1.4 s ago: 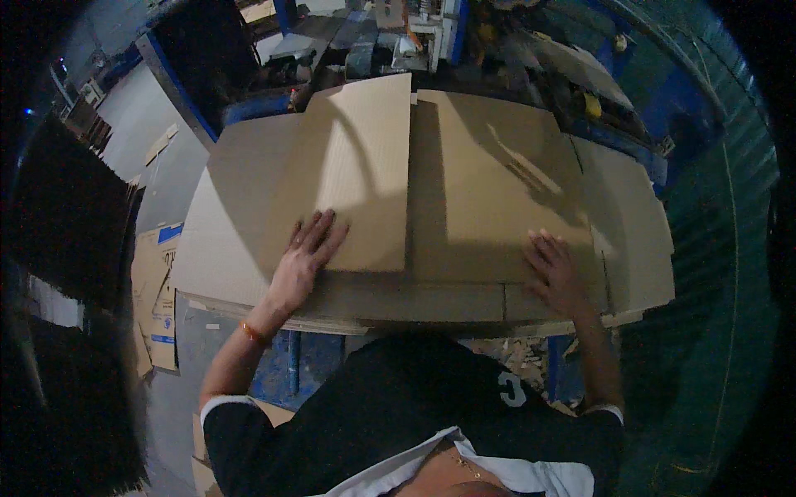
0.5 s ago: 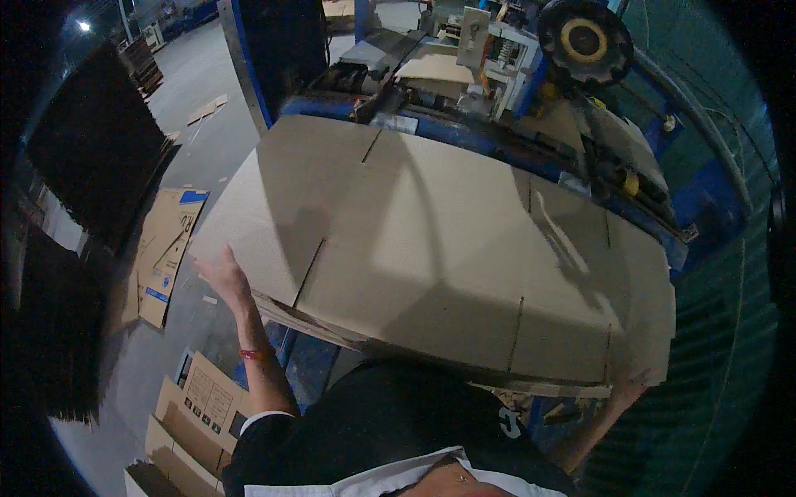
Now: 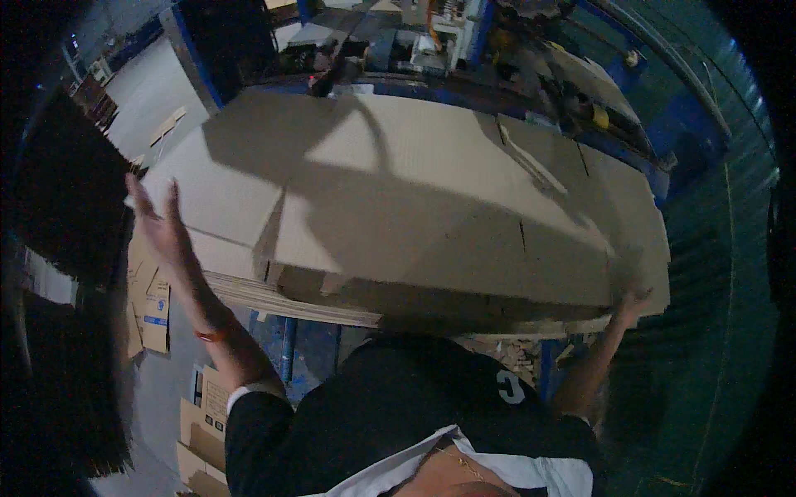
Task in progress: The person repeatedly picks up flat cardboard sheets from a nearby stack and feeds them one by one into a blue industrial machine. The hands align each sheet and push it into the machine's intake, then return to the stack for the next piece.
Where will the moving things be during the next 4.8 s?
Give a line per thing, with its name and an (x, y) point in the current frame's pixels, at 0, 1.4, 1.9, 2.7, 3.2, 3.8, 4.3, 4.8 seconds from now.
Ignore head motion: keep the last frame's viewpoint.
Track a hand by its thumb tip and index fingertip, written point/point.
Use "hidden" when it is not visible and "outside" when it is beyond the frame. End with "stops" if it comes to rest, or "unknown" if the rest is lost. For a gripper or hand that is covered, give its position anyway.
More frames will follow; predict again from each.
flat brown cardboard sheet: (423, 205) (446, 134) (414, 73) hidden hidden hidden hidden hidden
flat brown cardboard sheet: hidden (432, 241) (432, 241) (424, 186) (448, 216) (455, 197) (445, 196) (448, 197)
left hand: (173, 187)/(131, 176) (366, 174)/(379, 141) (305, 171)/(256, 157) (141, 198)/(129, 194) (298, 280)/(312, 255) (317, 262)/(347, 235) (316, 174)/(291, 148) (312, 175)/(284, 148)
right hand: (636, 283)/(645, 282) (531, 217)/(533, 187) (543, 218)/(547, 191) (652, 284)/(656, 281) (539, 329)/(532, 316) (533, 301)/(531, 273) (601, 204)/(593, 209) (582, 213)/(589, 201)

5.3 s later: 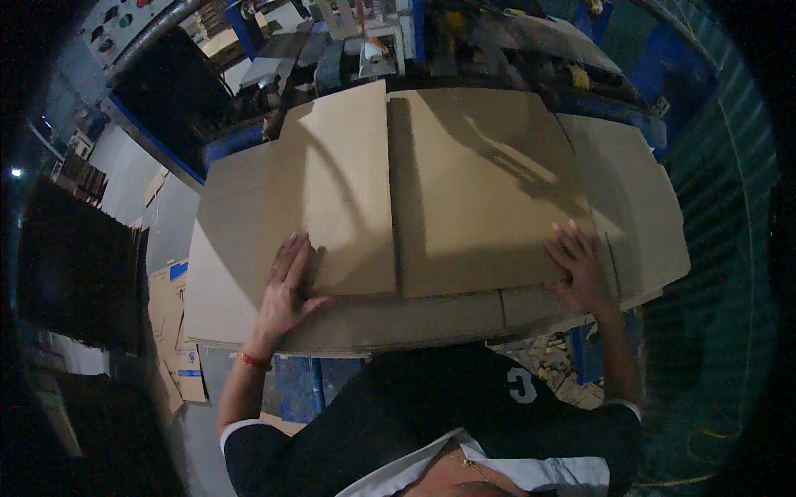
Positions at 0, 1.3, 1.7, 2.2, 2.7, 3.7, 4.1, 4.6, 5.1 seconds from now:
flat brown cardboard sheet: (423, 317) (356, 251) (400, 238) (431, 246) (423, 177) hidden hidden hidden hidden
flat brown cardboard sheet: hidden hidden hidden hidden (427, 290) (473, 227) (443, 230) (439, 235) (410, 161)
left hand: (333, 299)/(309, 242) (154, 305)/(139, 302) (167, 311)/(172, 297) (308, 331)/(319, 308) (306, 269)/(314, 236) (200, 297)/(181, 309) (188, 306)/(190, 294) (327, 331)/(346, 309) (313, 236)/(321, 202)
right hand: (544, 291)/(545, 243) (634, 250)/(646, 242) (676, 240)/(679, 231) (567, 327)/(558, 313) (551, 244)/(541, 226) (653, 261)/(665, 262) (700, 244)/(706, 225) (543, 329)/(533, 321) (528, 232)/(517, 198)

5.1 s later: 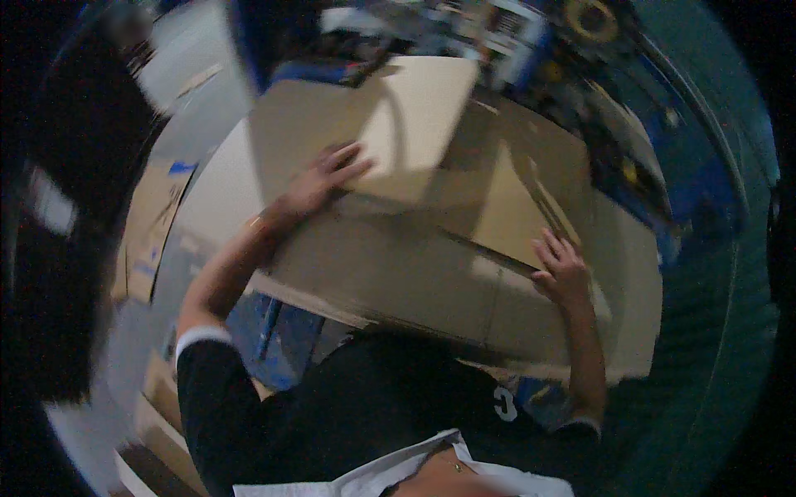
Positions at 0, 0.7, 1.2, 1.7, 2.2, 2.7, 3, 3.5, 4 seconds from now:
flat brown cardboard sheet: (454, 168) (475, 71) (475, 71) hidden hidden hidden hidden hidden hidden
flat brown cardboard sheet: (417, 267) (417, 267) (430, 218) (464, 236) (463, 237) (482, 152) (496, 118) hidden hidden
flat brown cardboard sheet: hidden hidden hidden hidden hidden (441, 259) (441, 259) (452, 232) (443, 209)
left hand: (349, 188)/(375, 160) (311, 160)/(269, 155) (199, 215)/(179, 208) (196, 190)/(202, 182) (331, 283)/(364, 268) (376, 169)/(393, 135) (354, 131)/(347, 90) (215, 204)/(191, 201) (133, 171)/(132, 159)
right hand: (536, 274)/(540, 242) (525, 219)/(529, 190) (617, 341)/(628, 341) (660, 354)/(670, 347) (516, 355)/(513, 342) (543, 248)/(551, 224) (560, 232)/(573, 217) (611, 346)/(626, 349) (646, 345)/(652, 339)

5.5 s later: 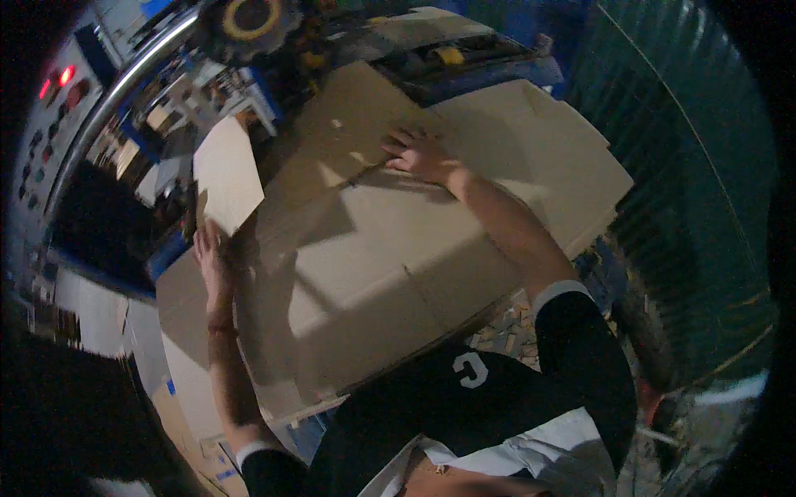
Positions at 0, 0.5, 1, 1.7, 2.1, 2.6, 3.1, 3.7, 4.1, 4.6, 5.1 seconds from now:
flat brown cardboard sheet: (373, 255) (380, 257) (329, 270) (314, 307) (334, 292) (292, 230) (230, 147) hidden hidden hidden hidden
flat brown cardboard sheet: hidden hidden hidden hidden hidden (365, 314) (365, 314) (287, 287) (313, 282) (366, 280) (331, 244)
left hand: (233, 247)/(211, 222) (232, 415)/(213, 413) (237, 397)/(211, 410) (200, 411)/(191, 400) (303, 391)/(309, 366) (261, 312)/(257, 282) (212, 300)/(176, 311) (198, 375)/(173, 393) (180, 404)/(172, 396) (278, 403)/(265, 382) (281, 357)/(283, 326)
right hand: (398, 166)/(392, 146) (518, 133)/(520, 122) (551, 174)/(553, 159) (630, 183)/(631, 162) (504, 299)/(483, 294) (460, 219)/(445, 181) (451, 144)/(448, 128) (482, 148)/(484, 133) (612, 155)/(611, 149) (534, 294)/(525, 287) (483, 262)/(458, 243)

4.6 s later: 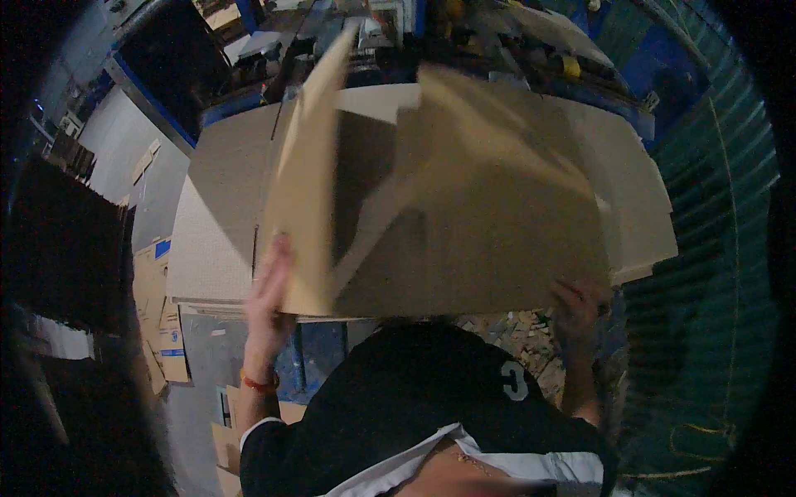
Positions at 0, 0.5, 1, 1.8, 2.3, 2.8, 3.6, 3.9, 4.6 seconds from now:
flat brown cardboard sheet: (435, 205) (416, 160) (389, 69) hidden hidden hidden hidden hidden hidden
left hand: (285, 289)/(285, 261) (311, 244)/(332, 213) (331, 106)/(320, 83) outside unknown
right hand: (567, 293)/(565, 281) (534, 244)/(523, 216) (501, 125)/(497, 103) (413, 226)/(396, 205) (472, 306)/(459, 283) (434, 478)/(421, 467) outside/(462, 492) outside (594, 298)/(605, 280)

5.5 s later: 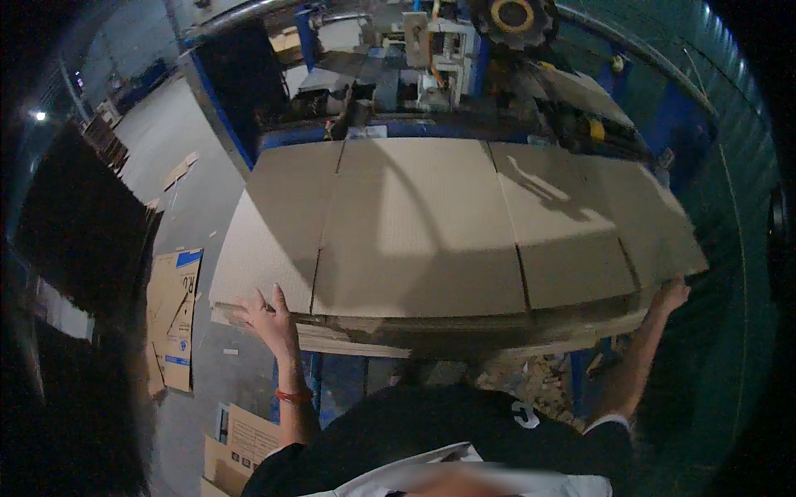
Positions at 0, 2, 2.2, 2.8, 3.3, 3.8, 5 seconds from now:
flat brown cardboard sheet: (435, 230) (444, 133) (446, 100) hidden hidden hidden hidden
flat brown cardboard sheet: hidden (475, 244) (482, 240) (461, 221) (456, 251) (459, 230) hidden
flat brown cardboard sheet: hidden hidden hidden hidden hidden (454, 329) (461, 245)
left hand: (276, 286)/(244, 292) (334, 181)/(320, 150) (242, 264)/(219, 258) (186, 229)/(147, 226) (270, 305)/(264, 283) (365, 295)/(388, 271) (240, 291)/(226, 292)
right hand: (676, 270)/(677, 264) (553, 202)/(561, 184) (636, 282)/(652, 282) (673, 274)/(676, 274) (631, 332)/(637, 314) (546, 311)/(541, 286) (639, 292)/(651, 288)

